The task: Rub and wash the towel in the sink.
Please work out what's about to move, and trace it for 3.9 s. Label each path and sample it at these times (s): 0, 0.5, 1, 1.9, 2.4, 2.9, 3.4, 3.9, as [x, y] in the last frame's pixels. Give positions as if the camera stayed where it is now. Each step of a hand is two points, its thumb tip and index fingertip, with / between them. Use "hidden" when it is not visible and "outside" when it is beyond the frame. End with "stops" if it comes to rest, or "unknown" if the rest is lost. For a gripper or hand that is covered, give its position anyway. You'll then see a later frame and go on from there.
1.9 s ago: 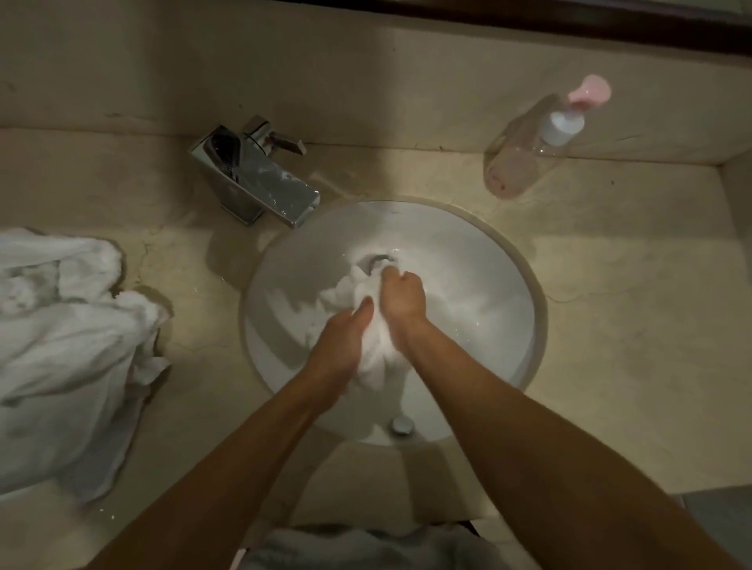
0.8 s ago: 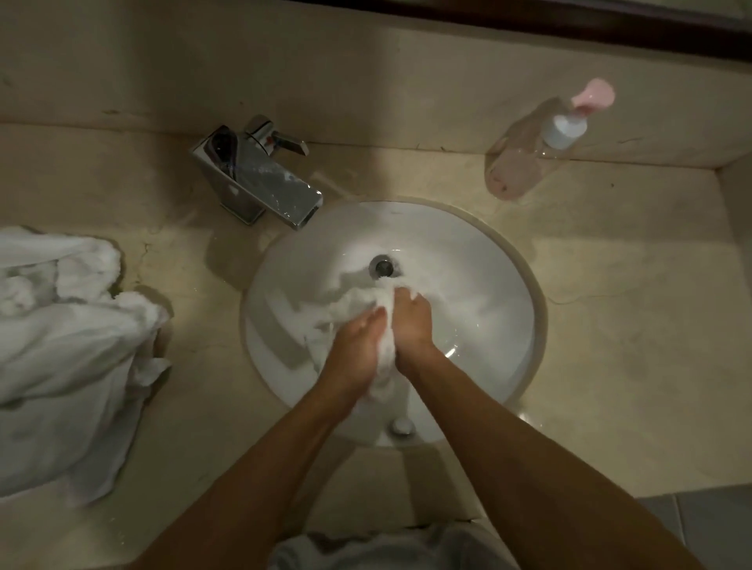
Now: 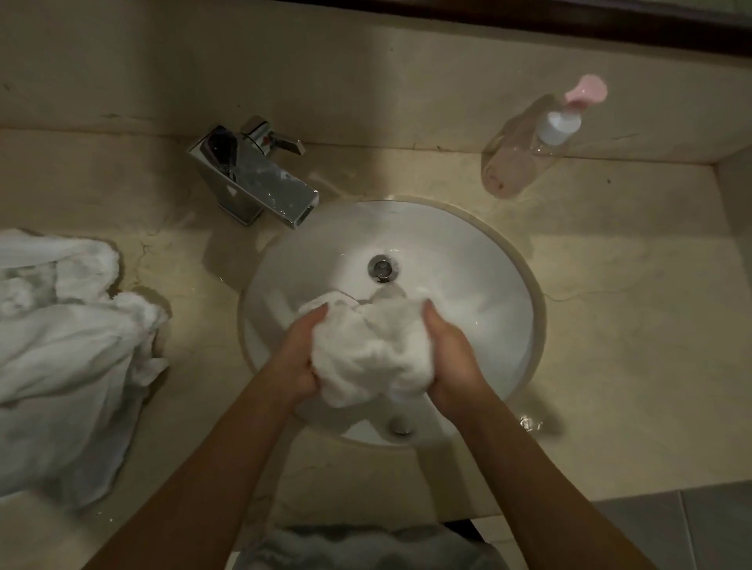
small white towel with red flower emblem: [371, 348] [346, 343] [364, 329] [361, 338] [355, 336] [368, 330] [364, 343] [364, 323]
left hand: [346, 306]/[362, 310] [340, 265]/[351, 299] [309, 310]/[325, 299] [353, 284]/[368, 315] [305, 292]/[319, 295] [349, 277]/[362, 292] [348, 285]/[363, 306] [323, 285]/[333, 302]
right hand: [419, 301]/[393, 305] [367, 292]/[356, 303] [433, 306]/[398, 294] [373, 295]/[357, 308] [393, 323]/[380, 323] [373, 271]/[367, 286] [372, 267]/[363, 283] [418, 303]/[403, 297]

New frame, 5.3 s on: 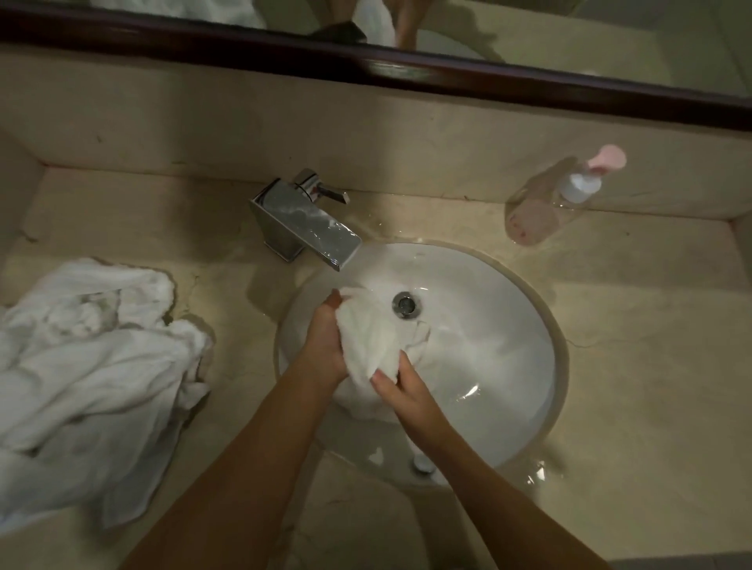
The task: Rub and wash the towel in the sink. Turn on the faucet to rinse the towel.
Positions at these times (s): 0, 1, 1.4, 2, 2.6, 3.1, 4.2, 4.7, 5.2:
small white towel with red flower emblem: [372, 344] [372, 361] [368, 349] [376, 339] [369, 338] [394, 335] [362, 316] [362, 323] [354, 320]
left hand: [343, 292]/[368, 302] [366, 301]/[399, 318] [340, 309]/[352, 319] [360, 318]/[361, 320] [361, 389]/[352, 372] [331, 320]/[354, 316] [335, 306]/[345, 298] [353, 293]/[348, 293] [328, 288]/[347, 291]
right hand: [366, 374]/[367, 353] [363, 358]/[387, 335] [346, 191]/[356, 196] [334, 181]/[345, 187] [401, 384]/[410, 348] [452, 323]/[435, 314] [373, 283]/[373, 292] [342, 274]/[340, 282] [353, 259]/[344, 269]

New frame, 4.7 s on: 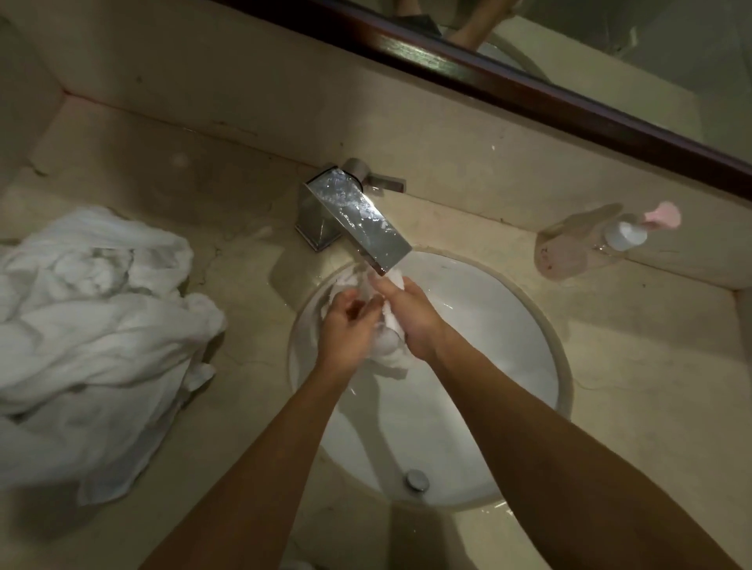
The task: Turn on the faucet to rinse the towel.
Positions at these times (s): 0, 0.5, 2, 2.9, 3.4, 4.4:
left hand: [380, 297]/[372, 296] [354, 287]/[373, 294] [383, 282]/[388, 291] unknown
right hand: [372, 276]/[365, 282] [386, 262]/[375, 271] [408, 296]/[399, 298] unknown

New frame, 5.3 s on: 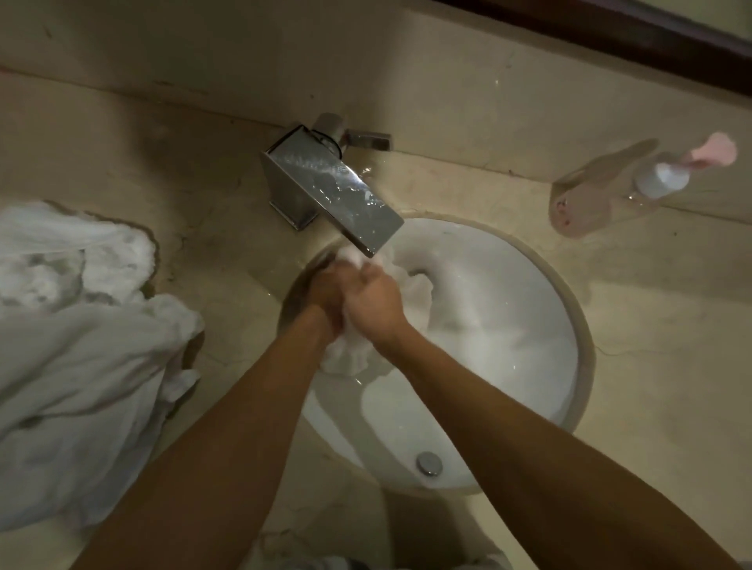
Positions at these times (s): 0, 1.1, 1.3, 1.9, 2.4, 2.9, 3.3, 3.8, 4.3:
small white towel with red flower emblem: [367, 327] [371, 335] [370, 307] [362, 328] [388, 328] [381, 327] [379, 336] [377, 317] [380, 319]
left hand: [345, 264]/[365, 276] [363, 303]/[381, 318] [345, 265]/[355, 270] unknown
right hand: [350, 251]/[345, 275] [377, 291]/[370, 294] [371, 273]/[365, 270] [342, 260]/[347, 278] [393, 277]/[392, 284] [427, 294]/[415, 287] [373, 287]/[358, 300] [388, 255]/[386, 265] [405, 288]/[393, 289]

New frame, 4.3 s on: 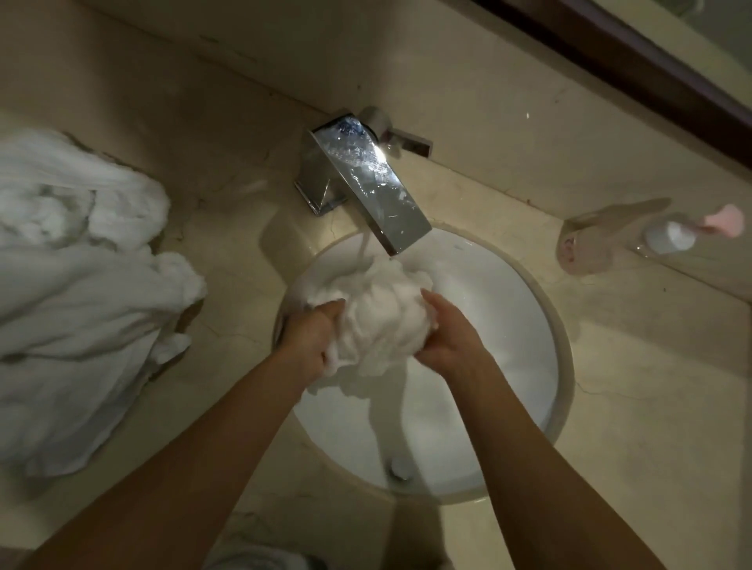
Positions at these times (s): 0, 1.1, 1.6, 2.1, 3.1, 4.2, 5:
small white towel with red flower emblem: [378, 320] [373, 330] [371, 321] [373, 323] [380, 326] [376, 310] [361, 331]
left hand: [351, 293]/[346, 309] [368, 267]/[386, 297] [376, 264]/[386, 277] unknown
right hand: [409, 294]/[397, 292] [382, 257]/[379, 269] [385, 247]/[376, 269] unknown

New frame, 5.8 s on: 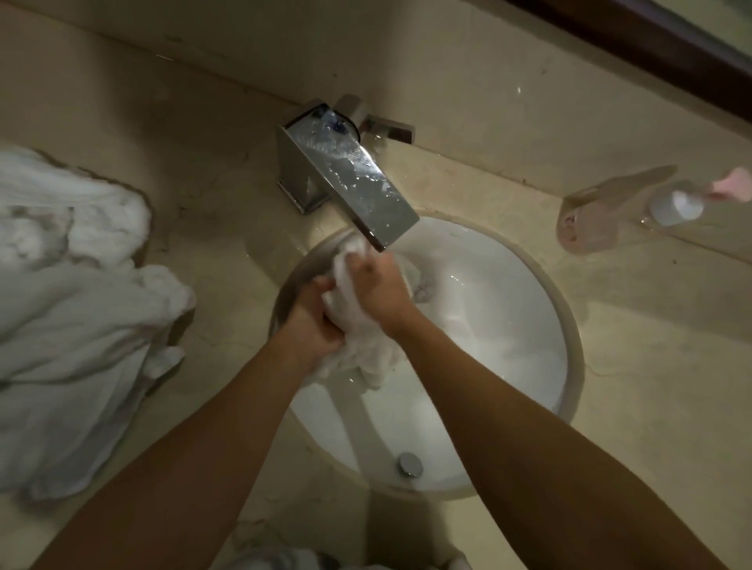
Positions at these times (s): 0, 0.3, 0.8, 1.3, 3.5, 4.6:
small white towel with red flower emblem: [362, 323] [378, 318] [362, 332] [377, 322] [356, 337] [378, 328]
left hand: [335, 283]/[360, 279] [335, 294]/[348, 285] [333, 255]/[350, 253] [355, 265]/[369, 272] [348, 257]/[368, 268] [356, 249]/[369, 276]
right hand: [352, 245]/[347, 255] [418, 290]/[393, 284] [349, 237]/[336, 255] [370, 248]/[365, 265] [352, 256]/[343, 278] [389, 234]/[391, 246]

